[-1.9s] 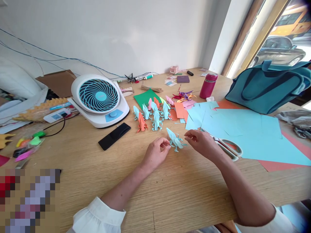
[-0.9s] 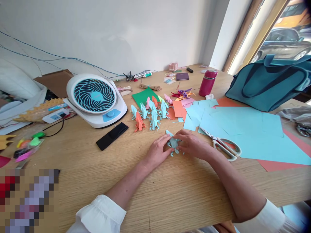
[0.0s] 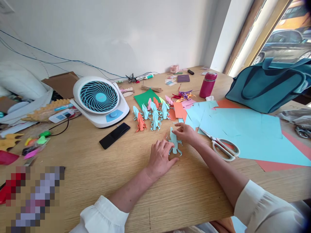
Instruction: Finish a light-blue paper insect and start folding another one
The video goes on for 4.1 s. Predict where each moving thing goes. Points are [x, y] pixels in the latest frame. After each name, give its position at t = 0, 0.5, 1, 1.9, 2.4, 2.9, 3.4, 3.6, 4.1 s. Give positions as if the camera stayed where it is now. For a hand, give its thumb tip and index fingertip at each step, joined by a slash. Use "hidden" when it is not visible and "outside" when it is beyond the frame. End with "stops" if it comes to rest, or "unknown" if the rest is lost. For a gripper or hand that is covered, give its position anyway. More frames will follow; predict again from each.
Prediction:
light-blue paper insect: [174, 140] [175, 141] [175, 141] [168, 126] [166, 122] stops
left hand: [179, 159]/[174, 149] [177, 156]/[175, 151] [165, 150]/[167, 150] [163, 148]/[165, 149] [165, 149]/[166, 151] [169, 152]/[169, 155] [174, 154]/[179, 145] [178, 159]/[183, 149] [170, 153]/[176, 153]
right hand: [172, 131]/[174, 126] [177, 134]/[176, 129] [185, 142]/[183, 136] [171, 135]/[171, 127] [176, 134]/[174, 130] [170, 148]/[167, 151] unknown

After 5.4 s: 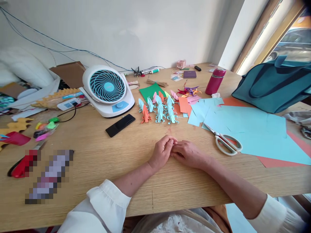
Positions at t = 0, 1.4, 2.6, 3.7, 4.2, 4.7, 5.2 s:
white-handled scissors: [224, 140] [221, 139] [247, 120] stops
light-blue paper sheet: [226, 123] [226, 123] [226, 123] [225, 119] [245, 111] [180, 150] [185, 153]
left hand: [173, 140]/[177, 143] [174, 141]/[177, 146] [179, 154]/[183, 158] [180, 155]/[184, 159] [179, 151]/[182, 153] [175, 144]/[178, 140] [176, 145]/[180, 146]
right hand: [173, 154]/[173, 157] [219, 140]/[224, 142] [246, 121]/[251, 121] [231, 119]/[229, 123] [254, 113]/[251, 117] [183, 153]/[183, 152] [183, 110]/[185, 106]

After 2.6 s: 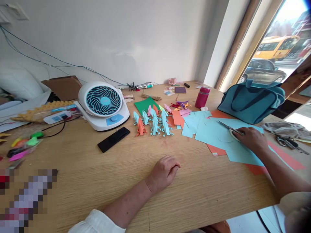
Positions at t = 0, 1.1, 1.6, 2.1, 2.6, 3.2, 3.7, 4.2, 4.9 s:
light-blue paper sheet: [214, 133] [215, 130] [231, 123] [177, 163] [182, 167] [184, 169] [184, 170] [184, 172] [184, 168]
small orange paper piece: [178, 118] [178, 118] [178, 118] [178, 118] [177, 116] [184, 118] hidden hidden hidden
pile of light-blue paper scraps: [193, 122] [193, 122] [193, 122] [193, 122] [193, 122] [197, 120] [199, 119] [201, 121] [204, 124]
left hand: [176, 168]/[181, 171] [177, 168]/[181, 173] [176, 164]/[179, 166] [172, 157]/[174, 153] [172, 158]/[177, 159] [173, 160]/[178, 164] [174, 160]/[178, 164] [175, 162]/[178, 167] [174, 161]/[178, 164]
right hand: [233, 132]/[237, 131] [220, 130]/[219, 135] [238, 126]/[236, 128] [180, 166]/[180, 165] [177, 123]/[179, 119] [192, 123]/[193, 124] [176, 122]/[177, 116] [184, 120]/[185, 116] [204, 114]/[203, 111]

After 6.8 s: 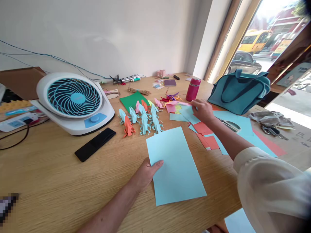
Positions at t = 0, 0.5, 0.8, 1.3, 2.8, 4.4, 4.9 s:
light-blue paper sheet: [174, 166] [173, 165] [172, 164] [170, 164] [173, 179] [157, 158] [181, 166]
pink paper piece: [173, 106] [175, 114] stops
left hand: [165, 161]/[168, 155] [165, 161]/[168, 156] [165, 160]/[166, 155] [166, 160]/[164, 155] [162, 169]/[163, 168] [144, 154]/[137, 145] [154, 167]/[158, 154]
right hand: [192, 107]/[189, 106] [201, 136]/[203, 132] [200, 135]/[200, 128] [200, 142]/[199, 134] [193, 167]/[179, 161] [172, 158]/[160, 156] [188, 159]/[180, 159]

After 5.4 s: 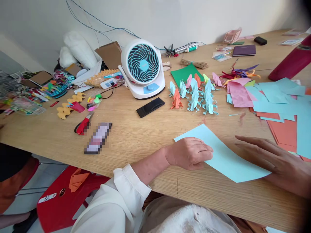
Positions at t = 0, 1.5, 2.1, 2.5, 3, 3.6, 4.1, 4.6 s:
light-blue paper sheet: [220, 154] [202, 151] [203, 164] [207, 152] [208, 146] [210, 143] [213, 145] [220, 143]
left hand: [205, 163]/[208, 165] [201, 138]/[210, 137] [205, 161]/[207, 144] [215, 138]/[217, 138] [222, 130]/[218, 139] [221, 132]/[216, 135] [226, 129]/[225, 132] [223, 130]/[232, 129]

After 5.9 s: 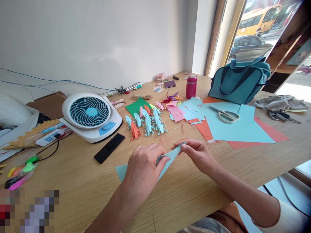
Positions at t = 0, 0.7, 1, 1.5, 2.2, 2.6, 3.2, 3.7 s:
light-blue paper sheet: [163, 162] [164, 163] [164, 163] [162, 162] [158, 167] [158, 164] [156, 178] [163, 178]
left hand: [167, 156]/[165, 160] [166, 158]/[164, 162] [166, 158]/[164, 162] [165, 156]/[163, 162] [163, 156]/[161, 159] [161, 155]/[160, 159] [165, 167]/[164, 170] [174, 168]/[172, 169]
right hand: [180, 147]/[175, 146] [181, 146]/[175, 147] [182, 147]/[175, 148] [183, 147]/[174, 145] [182, 143]/[176, 145] [181, 146]/[175, 145] [186, 166]/[188, 172] [193, 171]/[194, 176]

